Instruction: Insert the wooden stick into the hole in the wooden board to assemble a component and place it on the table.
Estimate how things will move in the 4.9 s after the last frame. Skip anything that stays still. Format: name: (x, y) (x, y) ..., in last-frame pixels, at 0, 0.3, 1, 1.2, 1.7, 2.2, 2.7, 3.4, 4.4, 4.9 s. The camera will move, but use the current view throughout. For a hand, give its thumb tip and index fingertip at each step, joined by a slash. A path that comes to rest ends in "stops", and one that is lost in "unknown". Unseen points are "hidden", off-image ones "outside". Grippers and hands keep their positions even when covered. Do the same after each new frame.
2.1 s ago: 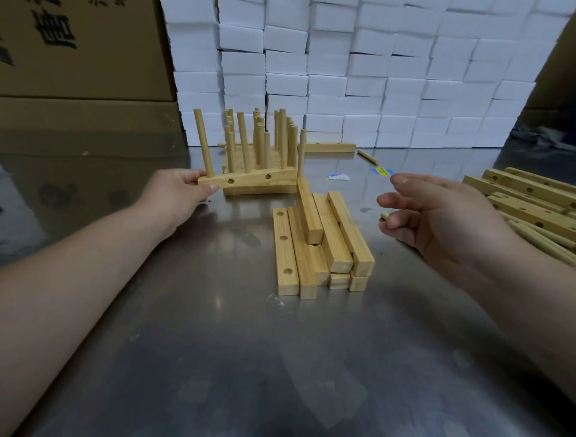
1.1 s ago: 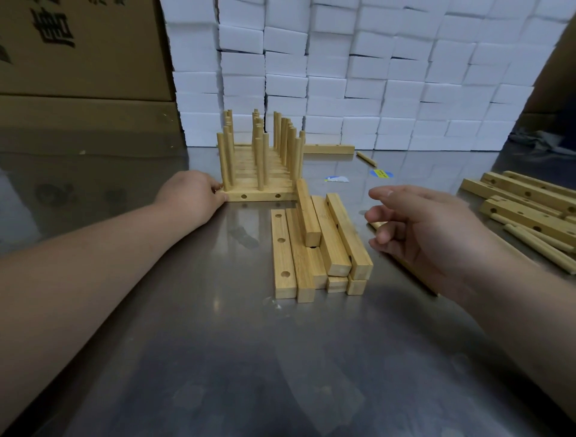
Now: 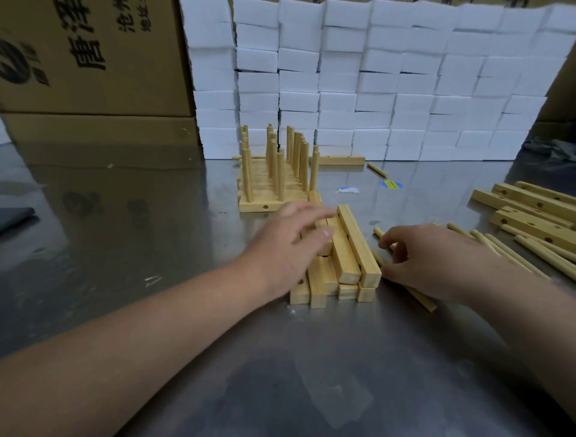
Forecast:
wooden board with holes: (320, 225) (313, 222) (302, 219) (298, 196) (323, 218) (324, 215) (312, 231) (311, 239) (273, 221) (275, 224)
round wooden stick: (405, 284) (394, 248) (380, 218) (376, 211) (378, 210) (386, 200) (379, 206) (386, 213) (320, 170) (324, 175)
round wooden stick: hidden hidden hidden hidden (396, 251) (396, 251) (396, 251) (396, 251) (397, 249) (392, 236)
left hand: (328, 226)/(342, 213) (327, 230)/(322, 234) (293, 228)/(295, 228) (275, 202)/(281, 197) (299, 221)/(328, 193) (314, 216)/(334, 197) (315, 236)/(347, 180) (333, 215)/(350, 178) (273, 188)/(284, 171) (273, 192)/(280, 173)
right hand: (370, 257)/(368, 238) (384, 236)/(380, 226) (373, 223)/(360, 218) (375, 213)/(361, 197) (381, 208)/(375, 212) (392, 193)/(388, 202) (381, 202)/(375, 210) (373, 211)/(381, 220) (389, 258)/(408, 256) (407, 237)/(414, 248)

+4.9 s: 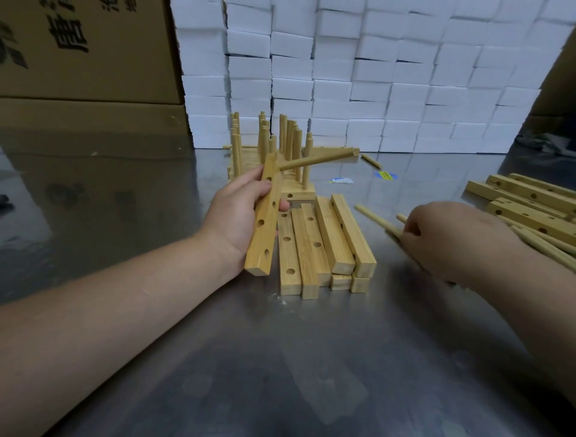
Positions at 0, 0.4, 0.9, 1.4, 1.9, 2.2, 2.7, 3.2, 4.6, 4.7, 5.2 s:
wooden board with holes: (265, 214) (270, 213) (277, 216) (285, 215) (285, 214) (266, 205) (268, 209) (268, 208) (280, 202) (280, 201) (285, 195)
round wooden stick: (318, 159) (320, 157) (332, 162) (344, 163) (347, 165) (306, 151) (311, 157) (305, 154) (329, 147) (329, 145) (340, 139)
round wooden stick: (387, 226) (332, 209) (328, 216) (335, 213) (333, 218) (314, 191) (317, 198) (314, 193) (334, 191) (334, 191) (341, 188)
round wooden stick: hidden hidden hidden hidden hidden (411, 248) (407, 246) (389, 212) (329, 247) stops
left hand: (264, 179)/(271, 160) (270, 179)/(279, 158) (278, 181)/(286, 155) (286, 177)/(291, 147) (289, 178)/(292, 148) (257, 175)/(267, 157) (262, 178)/(277, 160) (260, 175)/(270, 161) (273, 169)/(282, 145) (269, 166)/(281, 141) (274, 162)/(284, 139)
right hand: (402, 227)/(408, 238) (366, 208)/(343, 212) (359, 217)/(330, 211) (352, 218)/(328, 212) (352, 219)/(340, 239) (391, 188)/(388, 209) (402, 241)/(418, 247) (390, 209)/(399, 222) (335, 249)/(312, 246) (334, 248)/(315, 250) (324, 237)/(306, 230)

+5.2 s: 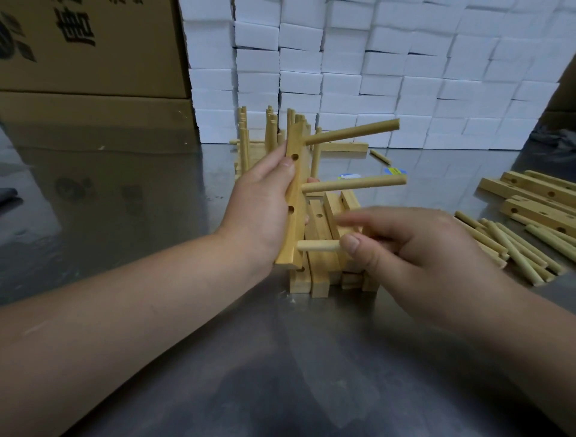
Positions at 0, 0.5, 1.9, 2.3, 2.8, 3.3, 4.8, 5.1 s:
wooden board with holes: (294, 191) (292, 195) (265, 86) (171, 129) (204, 173) (213, 179) (232, 161) (232, 163)
round wooden stick: (353, 132) (339, 109) (303, 11) (183, 80) (224, 141) (222, 143) (233, 129) (233, 129)
round wooden stick: (354, 184) (304, 123) (256, 21) (162, 88) (205, 142) (208, 151) (228, 137) (230, 137)
round wooden stick: (343, 245) (245, 142) (195, 33) (132, 100) (181, 142) (188, 161) (222, 145) (227, 145)
left hand: (284, 157)/(294, 133) (306, 179)/(341, 184) (219, 105)/(227, 96) (155, 140)/(148, 135) (188, 172)/(181, 178) (209, 198)/(194, 205) (232, 169)/(216, 178) (233, 168)/(224, 178)
right hand: (338, 234)/(318, 227) (408, 175)/(401, 175) (413, 176)/(403, 175) (407, 181)/(397, 180) (395, 188)/(385, 190) (388, 193)/(376, 197) (385, 194)/(372, 200) (383, 196)/(371, 202)

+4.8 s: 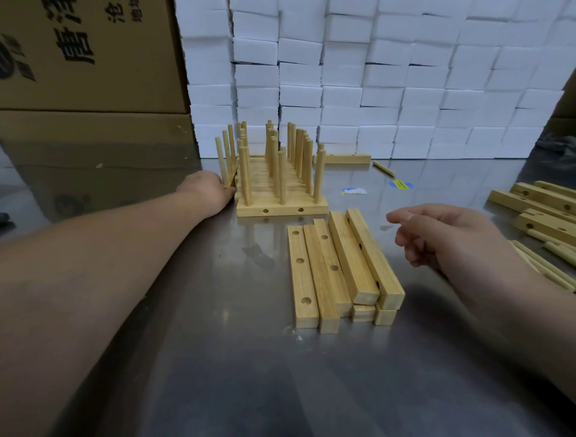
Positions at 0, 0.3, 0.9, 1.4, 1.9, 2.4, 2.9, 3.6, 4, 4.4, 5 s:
wooden board with holes: (301, 275) (301, 275) (301, 275) (301, 275) (302, 275) (302, 275) (300, 275) (282, 272) (297, 256) (305, 260) (309, 265)
round wooden stick: (221, 162) (227, 162) (233, 162) stops
round wooden stick: hidden hidden hidden (443, 245) (445, 245) (447, 216) (388, 221) (377, 227) (379, 226) (387, 220) (392, 223)
left hand: (232, 186)/(216, 195) (233, 185)/(224, 195) (228, 184)/(223, 188) (221, 188)/(228, 203) (304, 242)/(297, 216) (313, 244)/(299, 206) (304, 239)/(312, 229) (300, 241)/(291, 253) (322, 229)/(315, 196) (319, 220)/(345, 202) (333, 221)/(349, 195)
right hand: (395, 215)/(381, 222) (393, 218)/(380, 224) (405, 211)/(395, 219) (440, 237)/(433, 223) (449, 236)/(444, 235) (457, 213)/(439, 212) (400, 231)/(375, 216) (387, 235)/(364, 219) (391, 236)/(378, 240) (404, 222)/(372, 215) (405, 218)/(390, 245)

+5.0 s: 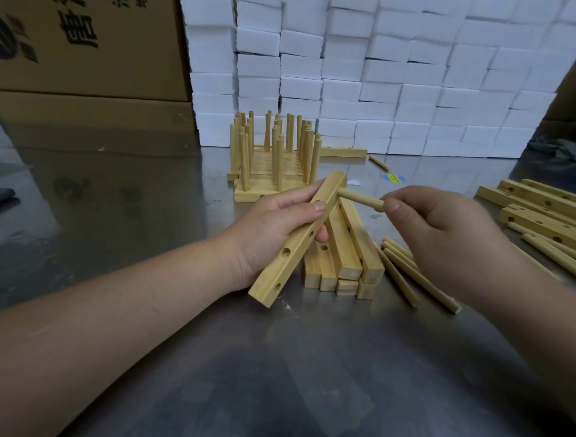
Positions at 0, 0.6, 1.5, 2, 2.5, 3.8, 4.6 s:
wooden board with holes: (299, 238) (293, 243) (276, 207) (280, 212) (289, 209) (316, 224) (272, 198)
round wooden stick: (376, 204) (376, 208) (327, 151) (336, 158) (349, 156) (391, 190) (312, 147)
round wooden stick: hidden hidden (418, 277) (411, 247) (401, 206) (361, 228) (313, 174)
left hand: (323, 203)/(339, 179) (321, 204)/(337, 194) (282, 182)/(300, 189) (290, 194)/(306, 191) (293, 201)/(316, 187) (320, 200)/(347, 194) (269, 186)/(285, 186)
right hand: (388, 199)/(374, 224) (380, 215)/(385, 229) (398, 261)/(419, 271) (396, 256)/(420, 263) (386, 208)/(396, 219) (360, 230)/(364, 254) (391, 255)/(413, 259)

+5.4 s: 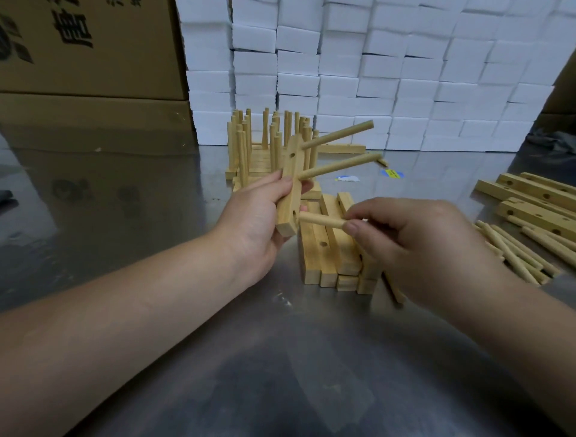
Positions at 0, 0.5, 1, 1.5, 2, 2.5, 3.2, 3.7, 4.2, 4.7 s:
wooden board with holes: (291, 184) (307, 184) (316, 174) (318, 180) (315, 175) (211, 115) (196, 192) (187, 193) (190, 189) (195, 184)
round wooden stick: (337, 135) (365, 140) (382, 133) (382, 140) (378, 138) (241, 57) (205, 149) (186, 145) (187, 145) (197, 143)
round wooden stick: (340, 166) (360, 181) (373, 181) (376, 185) (372, 180) (234, 92) (203, 158) (185, 157) (185, 155) (190, 152)
round wooden stick: (340, 223) (344, 231) (346, 235) (350, 238) (348, 227) (228, 128) (204, 170) (182, 169) (181, 167) (181, 162)
left hand: (288, 178)/(302, 166) (300, 180)/(314, 161) (309, 174)/(324, 153) (322, 181)/(335, 156) (322, 176)/(325, 181) (212, 128)/(218, 137) (181, 186)/(188, 195) (158, 188)/(177, 197) (204, 202)/(180, 200) (197, 198)/(185, 205)
right hand: (346, 225)/(335, 230) (346, 228)/(340, 244) (348, 232)/(353, 260) (335, 239)/(341, 253) (345, 218)/(333, 223) (420, 174)/(403, 203) (405, 186)/(390, 214) (391, 183)/(384, 217) (399, 187)/(389, 215) (390, 188)/(384, 219)

